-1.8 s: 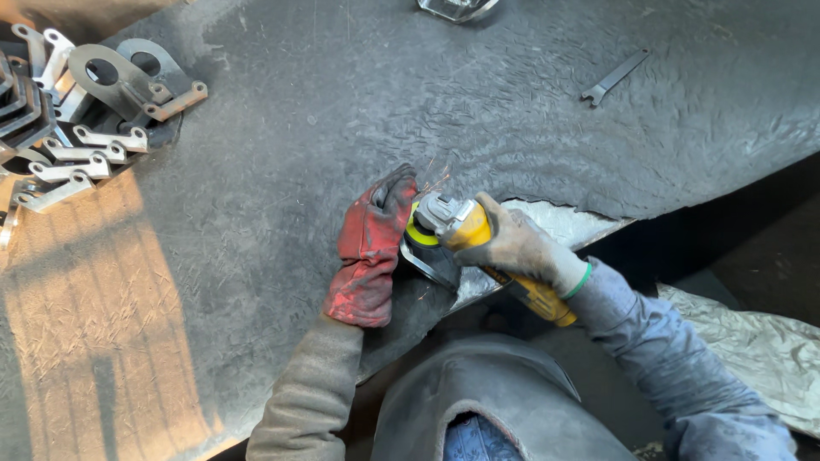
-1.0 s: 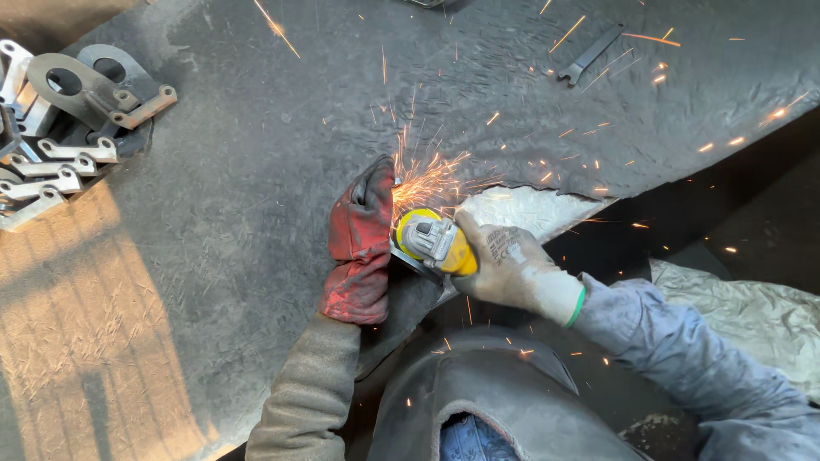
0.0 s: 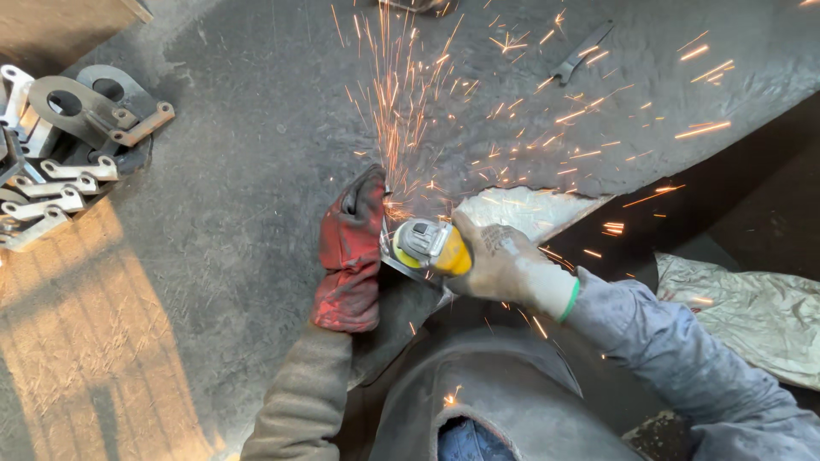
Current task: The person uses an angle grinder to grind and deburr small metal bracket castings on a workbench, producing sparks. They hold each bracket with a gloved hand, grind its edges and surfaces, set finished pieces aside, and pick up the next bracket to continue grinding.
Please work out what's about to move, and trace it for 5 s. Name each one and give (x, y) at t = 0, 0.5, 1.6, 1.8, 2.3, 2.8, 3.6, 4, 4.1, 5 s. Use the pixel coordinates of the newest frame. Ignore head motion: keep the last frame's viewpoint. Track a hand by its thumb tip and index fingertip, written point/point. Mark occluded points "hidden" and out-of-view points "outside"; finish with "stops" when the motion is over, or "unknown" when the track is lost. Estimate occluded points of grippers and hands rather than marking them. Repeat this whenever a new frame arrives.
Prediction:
yellow angle grinder: (448, 252) (476, 248) (475, 244) (518, 239) (510, 226) (450, 251) (456, 245) (450, 244) (445, 236) (423, 241)
metal bracket with round hole: (397, 260) (378, 253) (360, 253) (360, 253) (362, 218) (351, 240) stops
left hand: (384, 193)/(378, 178) (356, 199)/(357, 186) (302, 229)/(284, 215) (322, 295)/(306, 277) (345, 254)/(345, 222) (322, 249)/(339, 224) (297, 250)/(323, 213) (295, 253)/(324, 208) (294, 255)/(323, 208) (287, 270)/(322, 202)
right hand: (447, 282)/(465, 216) (457, 275)/(474, 227) (462, 274)/(463, 221) (498, 261)/(499, 211) (494, 249)/(497, 210) (450, 282)/(442, 237) (460, 278)/(442, 222) (452, 275)/(441, 233) (450, 268)/(436, 226) (428, 274)/(412, 226)

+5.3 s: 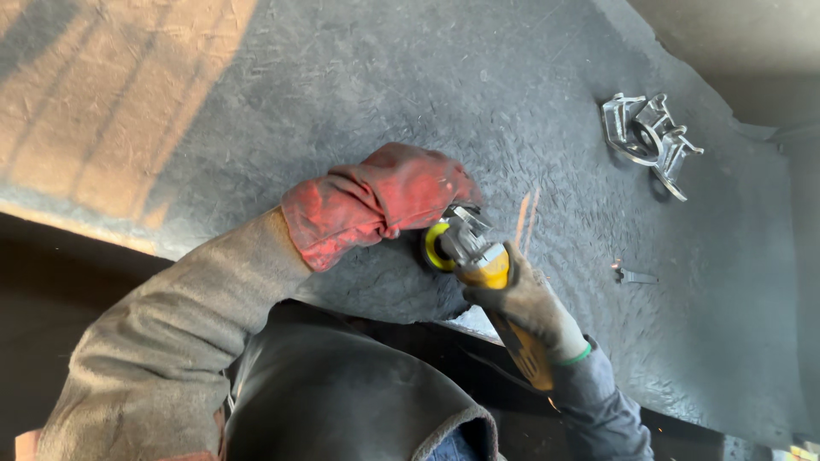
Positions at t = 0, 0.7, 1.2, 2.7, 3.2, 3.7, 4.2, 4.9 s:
yellow angle grinder: (486, 270) (540, 332) (502, 235) (472, 263) (471, 296) (477, 277) (463, 271) (457, 268)
metal bracket with round hole: (464, 211) (470, 245) (493, 205) (507, 203) (498, 202) stops
left hand: (431, 188)/(475, 164) (463, 290)/(531, 220) (505, 251)/(517, 179) (522, 249)/(528, 182) (522, 245)/(512, 181) (519, 246)/(512, 180) stops
right hand: (466, 295)/(476, 257) (516, 342)/(534, 317) (479, 245)/(522, 215) (458, 282)/(498, 242) (455, 315)/(497, 281) (460, 293)/(501, 267) (449, 286)/(493, 262) (438, 283)/(493, 255)

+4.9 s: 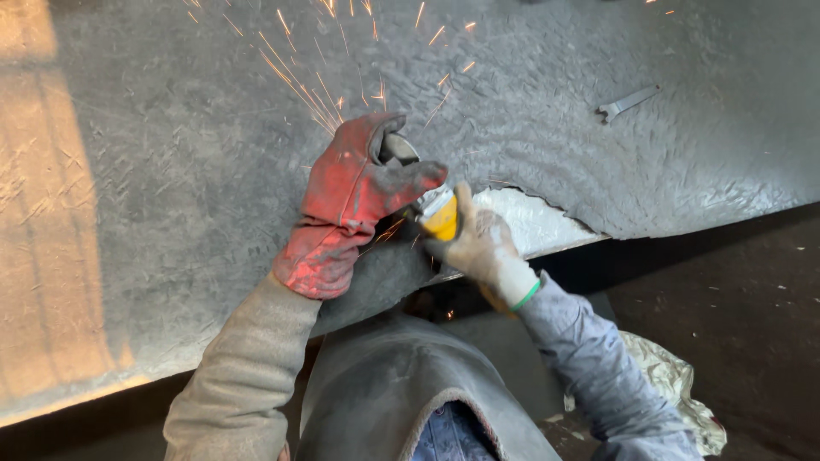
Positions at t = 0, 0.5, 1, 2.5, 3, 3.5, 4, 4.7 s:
yellow angle grinder: (439, 218) (503, 226) (513, 223) (382, 198) (414, 157) (437, 157) (479, 173) (478, 191)
metal bracket with round hole: (398, 150) (356, 232) (349, 273) (357, 230) (383, 194) (391, 197) (389, 187) (383, 187)
left hand: (440, 181)/(395, 117) (349, 294)/(337, 224) (383, 231)/(386, 198) (374, 269)/(303, 200) (417, 253)/(334, 166) (417, 253)/(341, 163) (413, 254)/(333, 164) (386, 233)/(323, 160)
right hand: (429, 243)/(467, 182) (492, 216)/(494, 205) (506, 217)/(501, 210) (381, 224)/(395, 172) (413, 184)/(433, 132) (425, 184)/(442, 129) (462, 199)/(474, 155) (459, 215)/(497, 173)

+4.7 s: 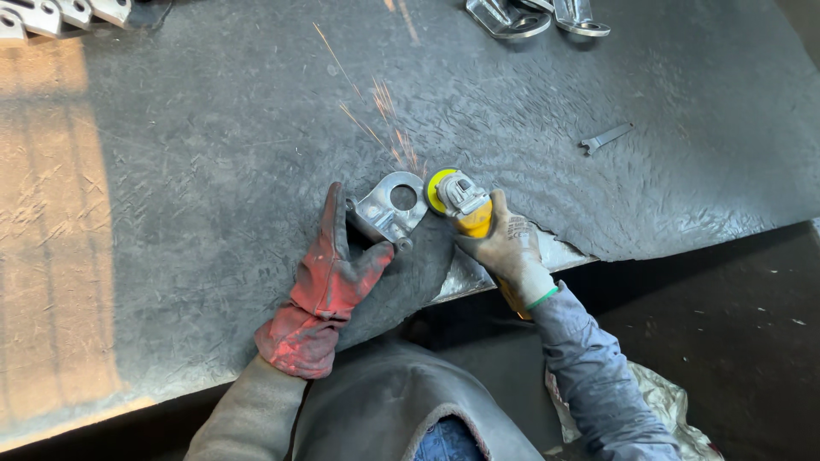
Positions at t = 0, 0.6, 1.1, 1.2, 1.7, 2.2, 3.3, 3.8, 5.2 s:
yellow angle grinder: (474, 216) (447, 244) (450, 260) (449, 259) (440, 222) (408, 192) (436, 181) (448, 191) (445, 214)
left hand: (390, 255)/(331, 186) (387, 250)/(335, 188) (385, 249)/(335, 189) (385, 249)/(334, 189) (389, 249)/(339, 190) (390, 251)/(341, 186) (387, 251)/(369, 202) stops
right hand: (457, 240)/(491, 200) (440, 267)/(464, 223) (432, 280)/(446, 238) (433, 282)/(448, 241) (433, 247)/(464, 199) (407, 217)/(421, 173) (417, 206)/(444, 167) (428, 214)/(454, 178) (436, 237)/(464, 199)

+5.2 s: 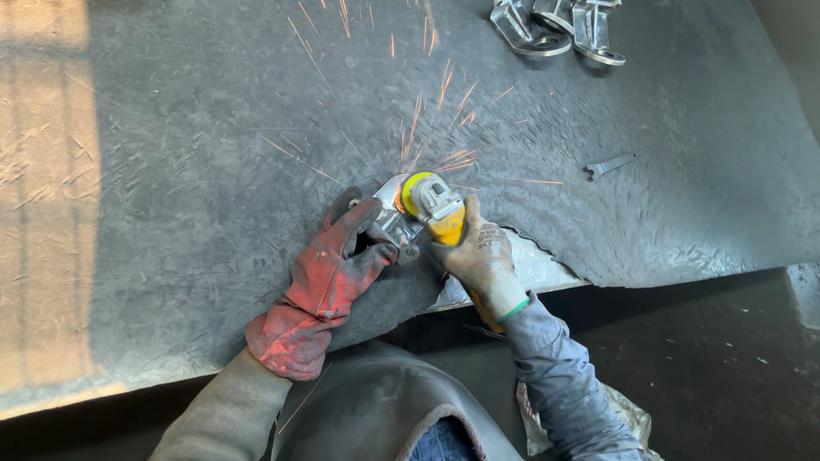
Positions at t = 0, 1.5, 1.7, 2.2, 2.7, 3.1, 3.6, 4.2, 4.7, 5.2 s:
yellow angle grinder: (445, 222) (513, 260) (487, 268) (458, 274) (458, 277) (458, 281) (454, 277) (464, 279) (503, 297) (504, 256)
metal bracket with round hole: (393, 218) (392, 207) (394, 212) (392, 217) (392, 215) (392, 215) (391, 215) (394, 215) (393, 240) (393, 239)
left hand: (386, 257)/(372, 203) (436, 264)/(410, 237) (407, 234)/(372, 186) (384, 204)/(353, 152) (380, 199)/(355, 152) (380, 202)/(354, 153) (380, 204)/(355, 154) (381, 198)/(360, 153) (377, 236)/(361, 189) (384, 243)/(370, 198)
right hand: (433, 244)/(465, 208) (485, 276)/(524, 244) (466, 287)/(497, 248) (449, 290)/(473, 245) (451, 288)/(472, 249) (454, 290)/(477, 245) (447, 292)/(468, 249) (458, 294)/(481, 250) (479, 320)/(488, 270) (488, 281)/(484, 243)

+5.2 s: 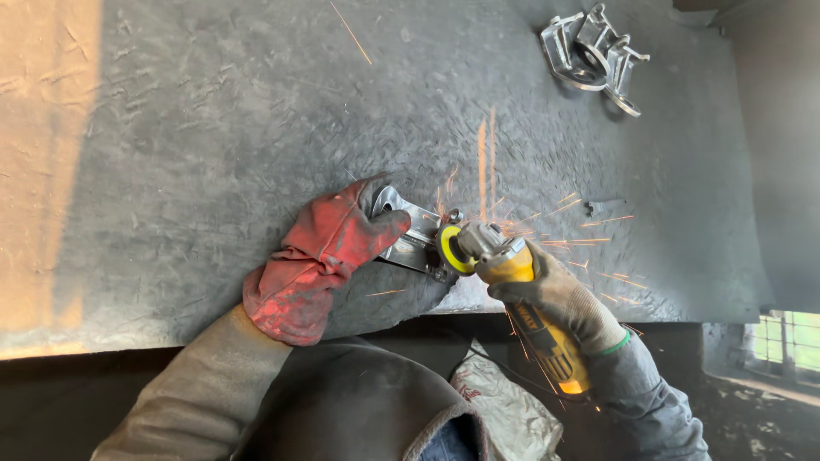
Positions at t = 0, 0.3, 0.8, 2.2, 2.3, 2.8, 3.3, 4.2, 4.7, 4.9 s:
yellow angle grinder: (510, 273) (514, 273) (509, 278) (513, 423) (506, 436) (469, 456) (431, 432) (401, 398) (397, 399) (403, 408)
metal bracket with round hole: (413, 234) (416, 234) (414, 231) (404, 241) (400, 238) (416, 258) (400, 307) (405, 314) (398, 293) (394, 283)
left hand: (404, 237)/(396, 186) (405, 238)/(397, 189) (406, 238)/(400, 193) (391, 265)/(390, 230) (385, 266)/(383, 232) (388, 280)/(389, 251) (371, 310)/(378, 281) (374, 315)/(384, 286) (369, 298)/(367, 271) (370, 291)/(364, 264)
right hand: (491, 294)/(489, 255) (497, 299)/(493, 262) (492, 307)/(486, 262) (498, 420)/(510, 382) (491, 437)/(502, 400) (456, 454)/(471, 419) (404, 438)/(434, 415) (379, 406)/(415, 391) (374, 406)/(412, 386) (378, 407)/(417, 394)

